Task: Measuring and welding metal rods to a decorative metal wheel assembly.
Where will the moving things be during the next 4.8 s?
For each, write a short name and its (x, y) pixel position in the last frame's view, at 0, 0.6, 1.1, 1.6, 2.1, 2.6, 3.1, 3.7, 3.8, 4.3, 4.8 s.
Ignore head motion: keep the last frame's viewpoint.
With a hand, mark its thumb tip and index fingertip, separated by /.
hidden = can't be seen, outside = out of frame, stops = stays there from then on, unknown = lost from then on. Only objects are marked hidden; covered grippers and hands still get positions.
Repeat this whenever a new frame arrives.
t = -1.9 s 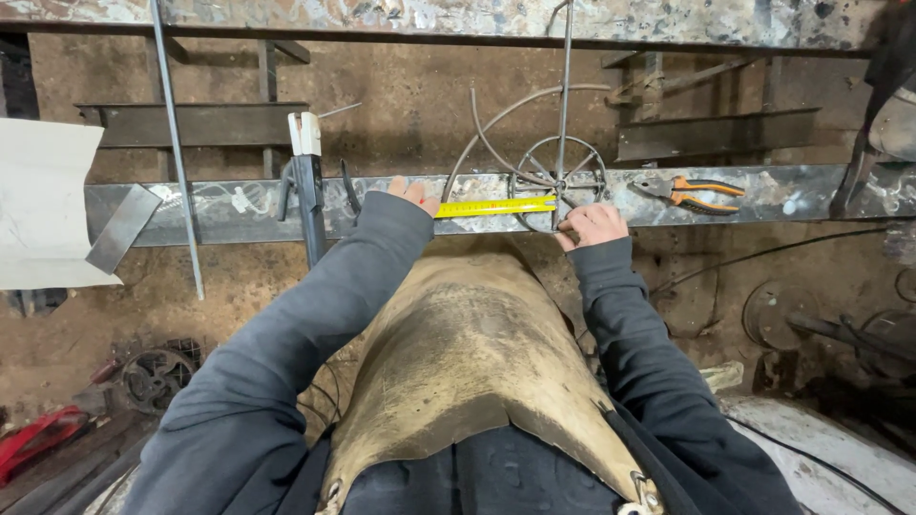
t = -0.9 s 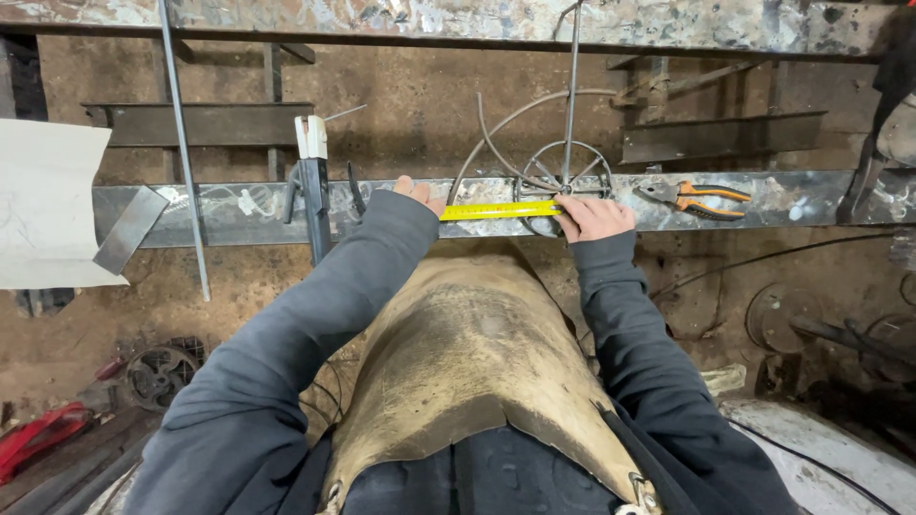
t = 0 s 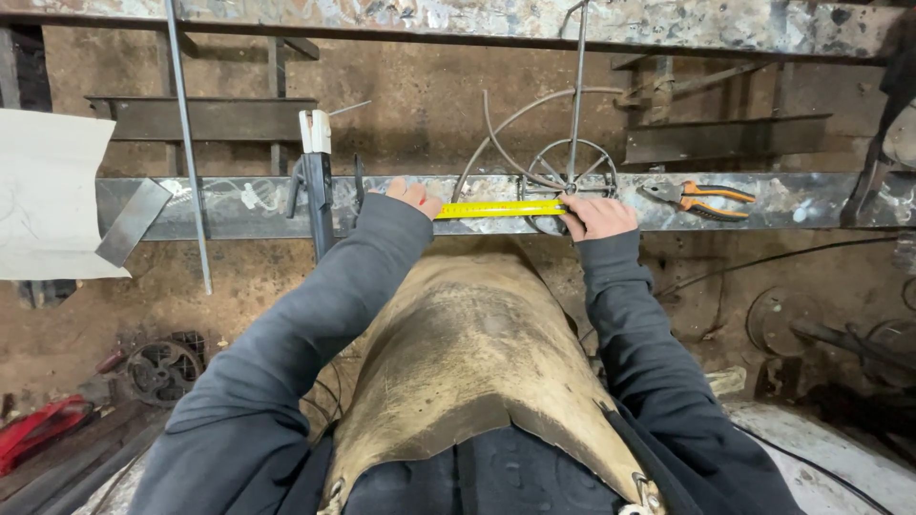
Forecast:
red tape measure with yellow blade: (475, 210) (476, 210) (476, 209) (468, 206) (455, 197) (450, 197) (439, 197) stops
left hand: (423, 219)/(432, 208) (424, 216)/(432, 204) (424, 216)/(432, 205) (412, 212)/(424, 201) (404, 205)/(416, 193) (400, 206)/(410, 192) (385, 205)/(397, 188) stops

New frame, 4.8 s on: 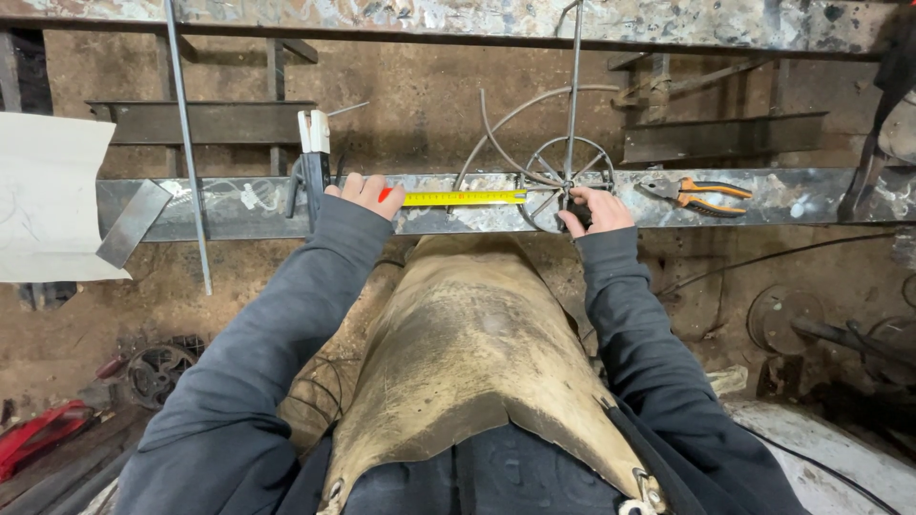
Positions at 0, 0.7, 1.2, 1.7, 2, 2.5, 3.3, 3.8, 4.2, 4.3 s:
red tape measure with yellow blade: (437, 199) (388, 218) (393, 218) (354, 224) (354, 224) (354, 224) (385, 224) (465, 284) (433, 221) (436, 218)
left hand: (384, 207)/(395, 190) (396, 217)/(383, 201) (401, 221)/(374, 190) (454, 193)/(453, 160) (452, 191)/(453, 160) (449, 191)/(451, 160) (384, 233)/(372, 204) (467, 285)/(476, 259) (375, 228)/(388, 217) (378, 224)/(388, 216)
right hand: (561, 213)/(575, 191) (567, 201)/(600, 170) (554, 211)/(615, 159) (523, 226)/(604, 164) (523, 227)/(605, 164) (521, 228)/(603, 166) (527, 250)/(539, 238) (472, 281)/(486, 286) (549, 221)/(545, 223) (548, 220)/(545, 220)

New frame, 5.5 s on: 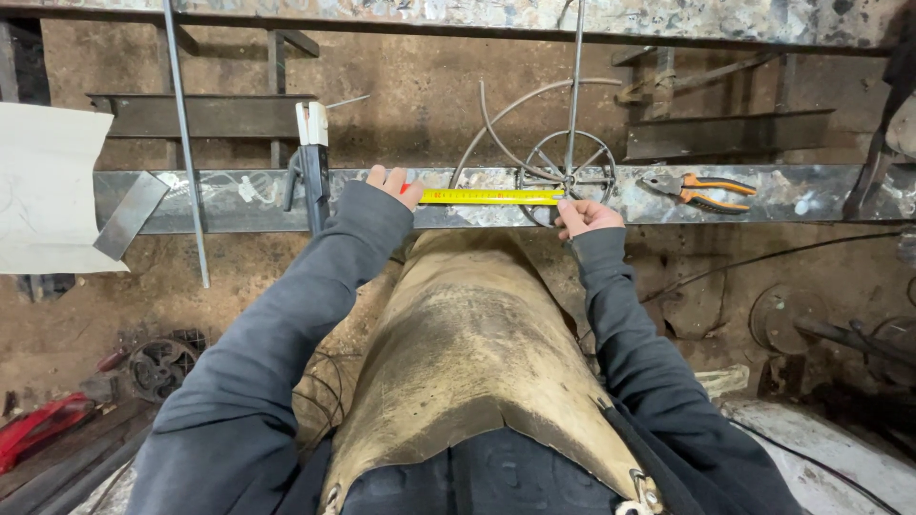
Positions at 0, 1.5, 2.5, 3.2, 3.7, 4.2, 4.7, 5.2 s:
red tape measure with yellow blade: (458, 196) (458, 195) (458, 194) (416, 164) (406, 174) (404, 226) (395, 239) (369, 183)
spoked metal wheel assembly with curved rods: (568, 164) (569, 162) (569, 163) (577, 142) (590, 138) (615, 176) (578, 163) (527, 119)
left hand: (403, 203)/(413, 187) (406, 203)/(416, 184) (405, 204)/(414, 185) (367, 201)/(367, 179) (362, 217)/(359, 194) (351, 254)/(356, 228) (340, 266)/(349, 245) (310, 192)/(316, 178)
right hand: (564, 203)/(562, 207) (547, 225)/(593, 188) (546, 223)/(598, 184) outside outside (697, 64)/(694, 34) (700, 77)/(694, 52) (642, 17)/outside

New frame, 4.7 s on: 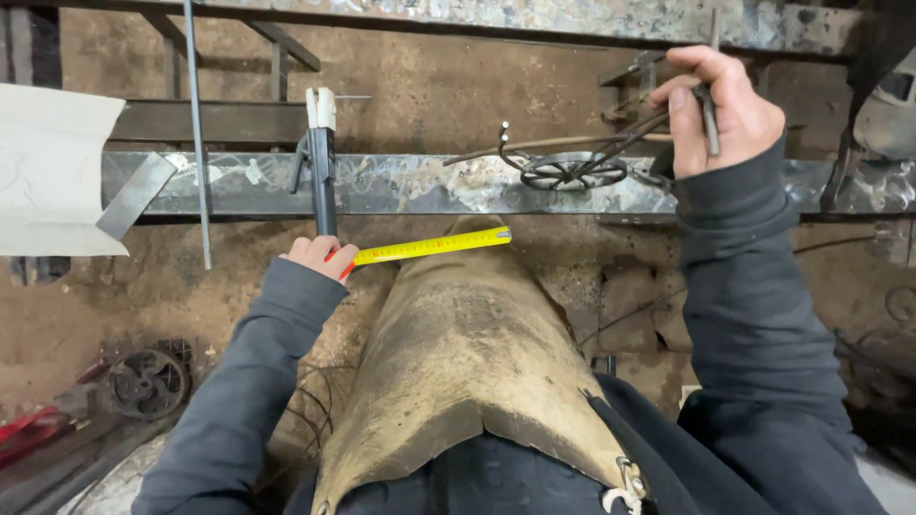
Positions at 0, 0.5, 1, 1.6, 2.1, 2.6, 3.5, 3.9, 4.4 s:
red tape measure with yellow blade: (398, 252) (371, 195) (347, 147) (350, 126) (347, 114) (346, 109) (390, 111) outside outside
spoked metal wheel assembly with curved rods: (580, 166) (533, 125) (525, 104) (531, 112) (528, 109) (529, 107) (525, 113) (516, 112) (513, 112)
left hand: (344, 277)/(354, 256) (316, 204)/(323, 191) (292, 148)/(296, 141) (294, 116)/(299, 106) (304, 89)/(305, 82) (298, 87)/(299, 80) (352, 45)/(363, 32) (388, 46)/(424, 50) (388, 43)/(443, 27)
right hand: (692, 84)/(685, 61) (636, 29)/(629, 8) (618, 5)/outside (612, 17)/(600, 13) (605, 15)/(593, 17) (605, 10)/(595, 14) (598, 9)/(588, 13) (605, 12)/(589, 2) (604, 11)/(588, 5)

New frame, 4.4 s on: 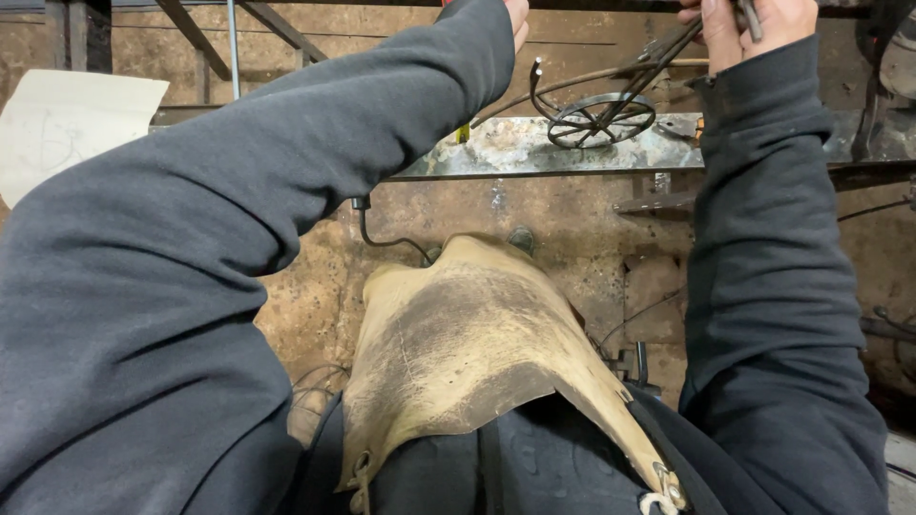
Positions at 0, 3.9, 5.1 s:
red tape measure with yellow blade: (448, 4) (448, 139) (449, 137)
left hand: (455, 51)/(511, 33) (402, 144)/(410, 137) (402, 143)/(410, 136)
right hand: outside (725, 16)/(710, 30) (726, 19)/(724, 30)

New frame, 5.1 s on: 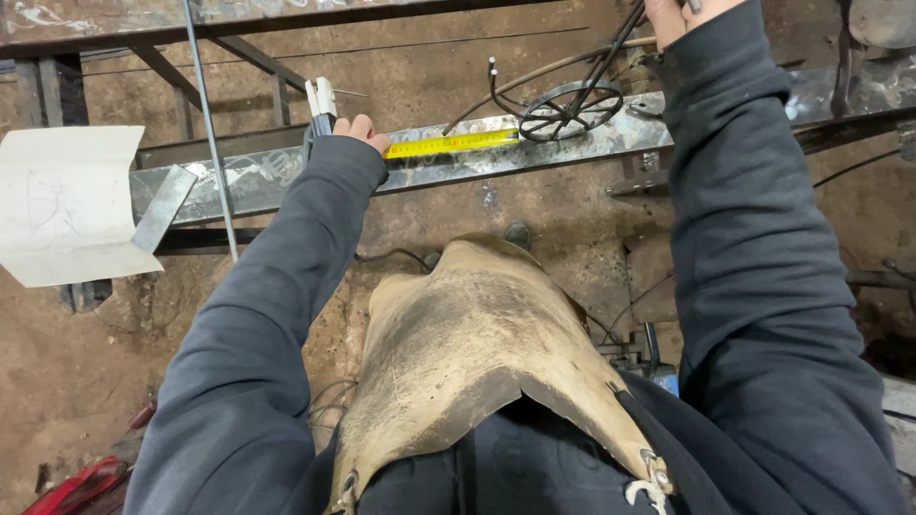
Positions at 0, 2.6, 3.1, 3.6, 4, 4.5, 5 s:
red tape measure with yellow blade: (422, 146) hidden (375, 170) (375, 170) (375, 170) (375, 170) (412, 182)
spoked metal wheel assembly with curved rods: (575, 103) hidden (574, 128) (576, 133) (575, 136) (578, 133) (581, 125)
left hand: (376, 158)/(383, 150) (433, 171)/(419, 153) (452, 171)/(445, 166) (456, 173)/(445, 173) (459, 174)/(446, 173) (457, 175)/(444, 172) (405, 191)/(400, 152)

